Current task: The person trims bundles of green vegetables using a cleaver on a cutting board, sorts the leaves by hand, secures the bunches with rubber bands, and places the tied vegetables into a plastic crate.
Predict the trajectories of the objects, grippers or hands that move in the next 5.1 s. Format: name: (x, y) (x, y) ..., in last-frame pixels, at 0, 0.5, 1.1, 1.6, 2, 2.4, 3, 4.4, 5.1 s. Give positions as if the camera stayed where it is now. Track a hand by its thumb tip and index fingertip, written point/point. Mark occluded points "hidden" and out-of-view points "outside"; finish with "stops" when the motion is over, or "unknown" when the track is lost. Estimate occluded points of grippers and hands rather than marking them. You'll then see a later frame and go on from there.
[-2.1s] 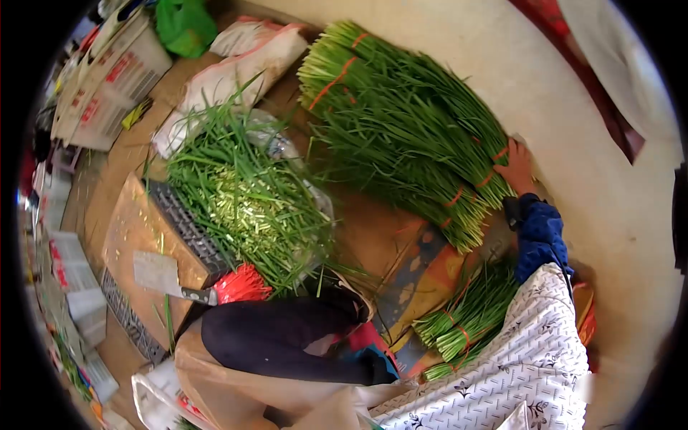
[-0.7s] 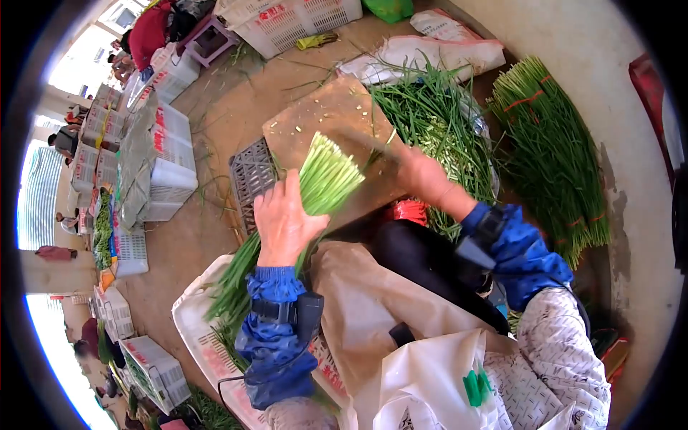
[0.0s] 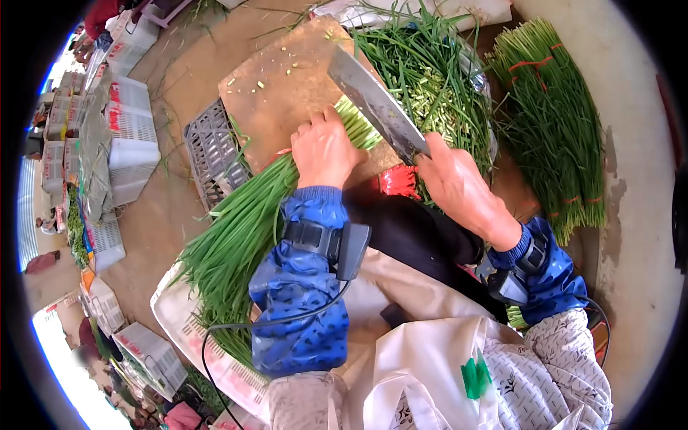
steel cleaver with black handle: (374, 102) (373, 99) (364, 85) (346, 79) (365, 88) (358, 73) hidden (365, 95) (365, 95)
bundle of green chives with red tie: (261, 204) (263, 200) (260, 199) (258, 202) (255, 198) (276, 187) (220, 204) (347, 265) (358, 264)
left hand: (357, 152)/(329, 117) (345, 139)/(332, 124) (341, 128)/(336, 122) (351, 132)/(337, 121) (356, 147)/(329, 119) (332, 171)/(303, 112) (79, 367)/(36, 253) (325, 307)/(284, 258) (336, 301)/(284, 243)
right hand: (419, 160)/(429, 154) (402, 135)/(413, 133) (396, 136)/(402, 130) (386, 136)/(385, 136) (403, 130)/(405, 124) (413, 116)/(411, 103) (550, 201)/(587, 170) (393, 339)/(385, 307) (397, 329)/(387, 287)

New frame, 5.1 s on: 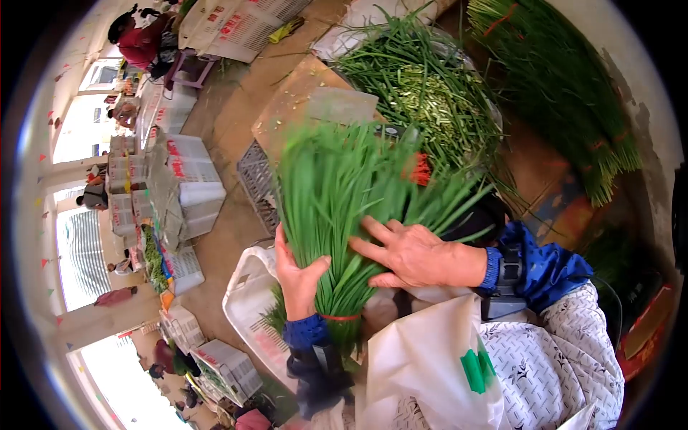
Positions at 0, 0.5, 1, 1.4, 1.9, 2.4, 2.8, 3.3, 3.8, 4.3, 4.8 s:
bundle of green chives with red tie: (335, 226) (317, 225) (322, 231) (328, 232) (338, 232) (325, 226) (404, 231) (401, 236) (367, 256) (350, 268) (338, 292)
left hand: (325, 256)/(288, 218) (311, 271)/(277, 241) (313, 275)/(277, 243) (314, 277)/(272, 244) (318, 273)/(276, 241) (309, 274)/(251, 247) (334, 306)/(272, 257) (360, 303)/(344, 249) (349, 313)/(319, 272) (342, 303)/(329, 299) (355, 307)/(338, 291)
right hand: (379, 281)/(357, 240) (389, 276)/(367, 242) (392, 280)/(370, 247) (401, 280)/(378, 250) (402, 264)/(392, 238) (392, 212)/(385, 185) (433, 203)/(428, 185) (536, 154)/(536, 139) (406, 259)/(402, 254) (397, 260)/(386, 259) (351, 289)/(341, 290)

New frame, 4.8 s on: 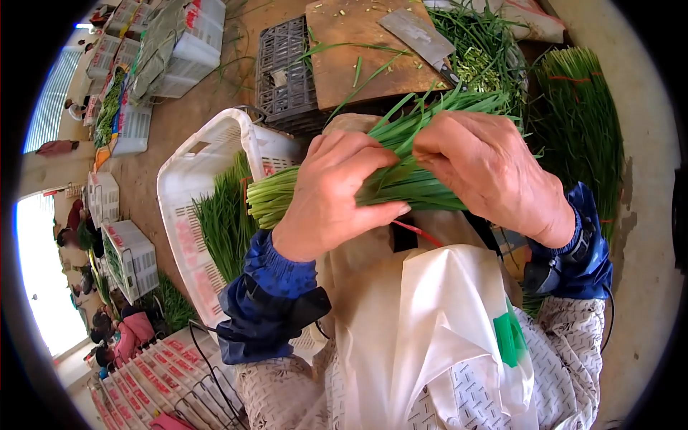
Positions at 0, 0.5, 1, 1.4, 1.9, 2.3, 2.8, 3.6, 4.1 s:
bundle of green chives with red tie: (400, 161) (391, 166) (395, 152) (382, 161) (384, 155) (403, 139) (411, 146) (420, 148) (426, 136)
single long chive leaf: hidden (424, 196) (424, 241) (471, 192) (433, 242) (399, 176) (423, 188) hidden hidden
left hand: (390, 198)/(387, 165) (367, 152)/(363, 147) (340, 145)/(343, 137) (315, 223)/(316, 163) (353, 199)/(335, 157) (345, 206)/(339, 196) (348, 215)/(348, 209) (352, 211)/(352, 210) (334, 221)/(335, 226)
right hand: (433, 161)/(433, 150) (413, 169)/(403, 173) (364, 203)/(360, 192) (360, 202)/(352, 190) (369, 247)/(364, 236) (407, 166)/(398, 156) (418, 216)/(412, 208) (492, 173)/(489, 141) (427, 205)/(428, 190)

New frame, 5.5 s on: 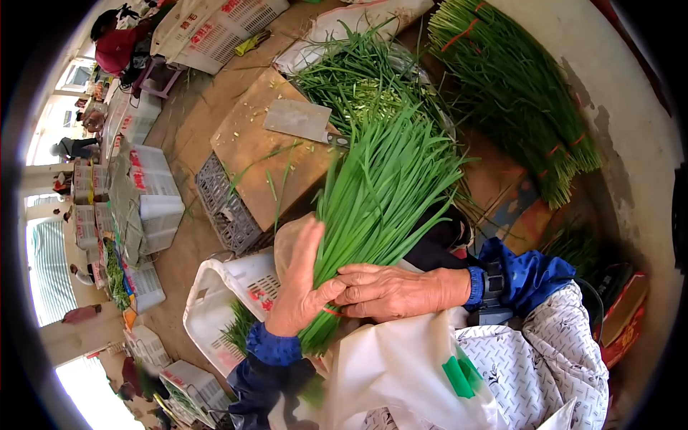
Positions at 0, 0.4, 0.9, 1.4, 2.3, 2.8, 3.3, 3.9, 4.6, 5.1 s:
bundle of green chives with red tie: (368, 220) (366, 222) (368, 219) (347, 243) (280, 183) (236, 277) (291, 275) (321, 250) (319, 248) (319, 241)
left hand: (344, 283)/(309, 223) (339, 262)/(310, 220) (333, 235)/(305, 200) (311, 242)/(270, 203) (314, 278)/(242, 202) (248, 349)/(198, 176) (301, 313)/(276, 250) (328, 295)/(281, 244) (324, 283)/(285, 242) (321, 284)/(285, 243)
right hand: (366, 322)/(349, 313) (374, 290)/(356, 276) (373, 277)/(370, 252) (407, 218)/(389, 200) (315, 233)/(268, 145) (297, 328)/(231, 200) (374, 303)/(335, 249) (378, 251)/(354, 209) (379, 187)/(372, 168) (356, 209)/(348, 201)

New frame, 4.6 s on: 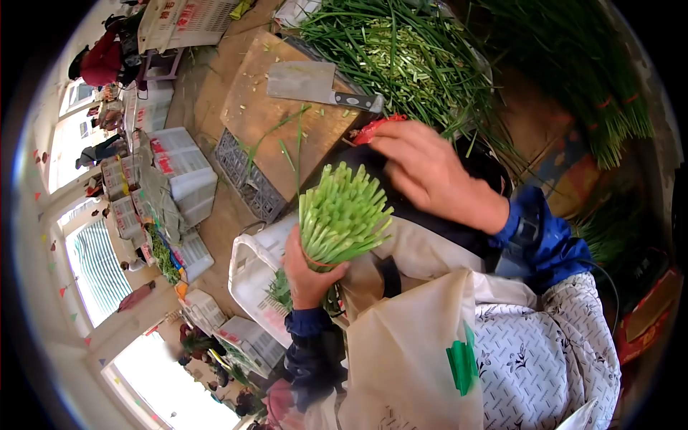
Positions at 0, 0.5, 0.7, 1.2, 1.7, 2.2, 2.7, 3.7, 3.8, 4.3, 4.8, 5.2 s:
bundle of green chives with red tie: (338, 226) (330, 230) (335, 229) (334, 232) (329, 241) (334, 228) (329, 239) (329, 239) (331, 229) (328, 241) (331, 230) (332, 233)
left hand: (345, 262)/(301, 224) (342, 266)/(301, 226) (339, 263)/(301, 220) (343, 260)/(307, 211) (343, 263)/(306, 214) (344, 258)/(293, 225) (343, 258)/(295, 223) (348, 257)/(295, 227) (346, 260)/(296, 227) (349, 256)/(297, 225) (351, 259)/(299, 225) (350, 255)/(301, 221)
right hand: (391, 168)/(379, 146) (362, 201)/(352, 192) (368, 206)/(364, 197) (372, 220)/(356, 208) (363, 246)/(342, 223) (362, 196)/(365, 190) (364, 217)/(360, 211) (379, 217)/(375, 210) (390, 194)/(395, 187) (372, 223)/(337, 220) (395, 190)/(385, 188) (396, 218)/(396, 204)

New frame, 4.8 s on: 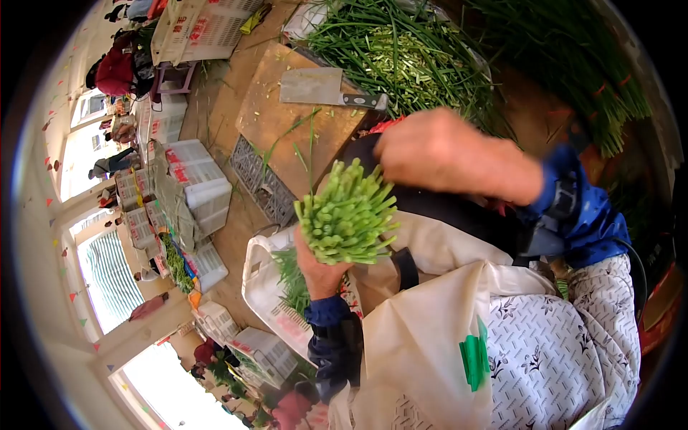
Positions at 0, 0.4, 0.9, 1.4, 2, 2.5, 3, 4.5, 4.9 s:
left hand: (362, 250)/(311, 217) (361, 246)/(314, 214) (360, 246)/(313, 215) (360, 242)/(310, 214) (357, 243)/(310, 213) (352, 239)/(311, 213) (350, 237)/(311, 213) (348, 240)/(311, 216) (357, 242)/(313, 213)
right hand: (399, 165)/(389, 163) (400, 190)/(399, 179) (371, 196)/(360, 183) (370, 206)/(360, 196) (370, 148)/(368, 144) (460, 39)/(447, 7) (359, 187)/(355, 180) (371, 195)/(369, 177) (364, 190)/(355, 180)

